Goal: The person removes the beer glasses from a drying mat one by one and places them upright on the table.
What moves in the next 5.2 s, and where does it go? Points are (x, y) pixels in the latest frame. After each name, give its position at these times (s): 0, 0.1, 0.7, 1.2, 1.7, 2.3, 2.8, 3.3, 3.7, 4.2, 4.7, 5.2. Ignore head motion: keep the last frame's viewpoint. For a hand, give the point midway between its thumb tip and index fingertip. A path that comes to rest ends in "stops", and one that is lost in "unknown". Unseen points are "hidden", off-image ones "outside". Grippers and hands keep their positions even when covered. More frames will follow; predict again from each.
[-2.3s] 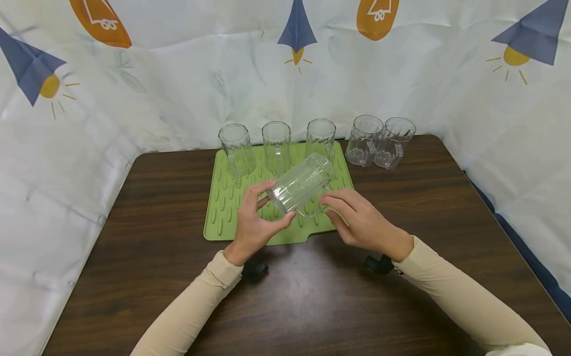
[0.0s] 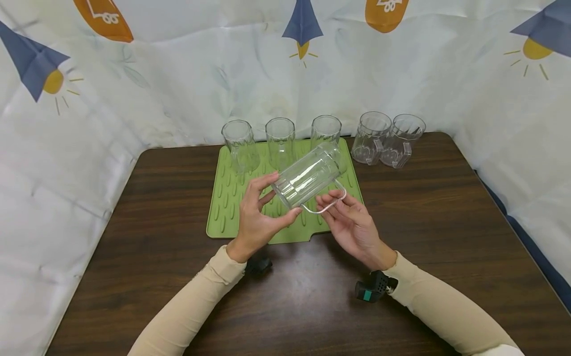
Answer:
clear beer mug with handle: (307, 177) (308, 177) (308, 175) (308, 176) (311, 178) (321, 176) (335, 175) (351, 175) (364, 174) (385, 172) (409, 165) (439, 159)
left hand: (279, 193) (279, 193) (278, 191) (279, 193) (278, 196) (262, 200) (244, 206) (225, 212) (216, 218) stops
right hand: (327, 199) (327, 198) (329, 193) (328, 195) (328, 196) (333, 198) (343, 201) (356, 205) (369, 206) (389, 203) (413, 197) (443, 194)

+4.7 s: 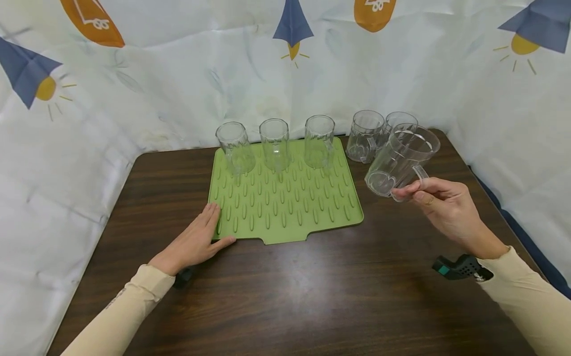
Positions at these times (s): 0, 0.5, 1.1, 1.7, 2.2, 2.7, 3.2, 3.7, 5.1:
clear beer mug with handle: (401, 162) (430, 154) (458, 147) (453, 146) (444, 146) (434, 149) (431, 144) (428, 142) (422, 141)
right hand: (405, 194) (434, 189) (457, 178) (450, 172) (440, 171) (430, 171) (425, 165) (421, 162) (449, 150)

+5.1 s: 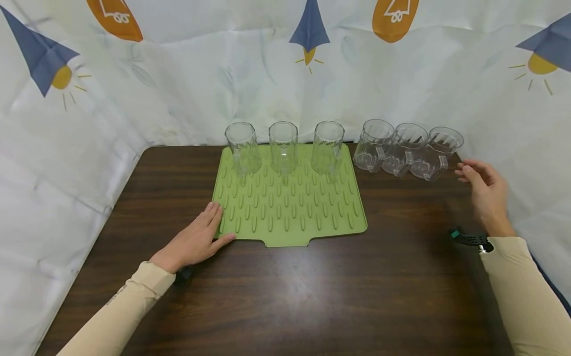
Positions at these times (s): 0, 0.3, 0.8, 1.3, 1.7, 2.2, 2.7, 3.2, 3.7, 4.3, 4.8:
right hand: (459, 164) (463, 156) (440, 154) (414, 155) (389, 157) (367, 160) (352, 162) (350, 161) (345, 162) (340, 164) (334, 162)

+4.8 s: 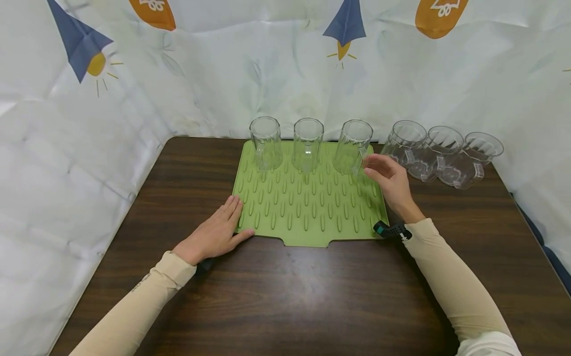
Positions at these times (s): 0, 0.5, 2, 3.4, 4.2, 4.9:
clear beer mug with handle: (352, 147) (352, 147) (356, 153) (370, 154) (376, 163) (368, 178)
right hand: (360, 163) (351, 165) (346, 173) (365, 185) (374, 194) (368, 212)

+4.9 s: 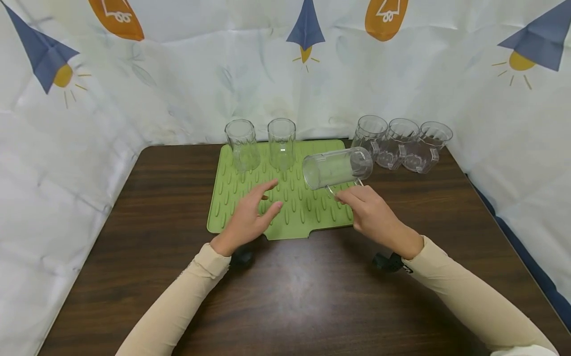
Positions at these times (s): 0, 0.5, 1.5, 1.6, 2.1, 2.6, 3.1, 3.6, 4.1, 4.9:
clear beer mug with handle: (337, 168) (329, 181) (326, 187) (327, 187) (328, 186) (326, 182) (329, 178) (333, 177) stops
left hand: (271, 192) (286, 190) (298, 196) (298, 196) (298, 197) (296, 195) (297, 191) (301, 190) (306, 190) (306, 190)
right hand: (340, 200) (331, 213) (326, 221) (326, 221) (325, 221) (334, 208) (357, 189) (356, 193) stops

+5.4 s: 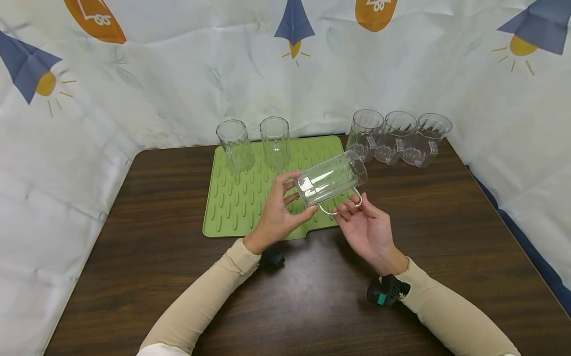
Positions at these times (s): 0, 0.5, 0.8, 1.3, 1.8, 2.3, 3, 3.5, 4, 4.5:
clear beer mug with handle: (331, 178) (332, 176) (335, 173) (342, 169) (350, 167) (355, 169) (373, 170) (383, 171) (400, 174) (415, 176)
left hand: (300, 192) (300, 189) (296, 187) (279, 185) (264, 190) (246, 198) (222, 209) (212, 216) unknown
right hand: (354, 198) (358, 195) (362, 193) (370, 189) (378, 187) (383, 188) (392, 194) (398, 198) (409, 200) (421, 199)

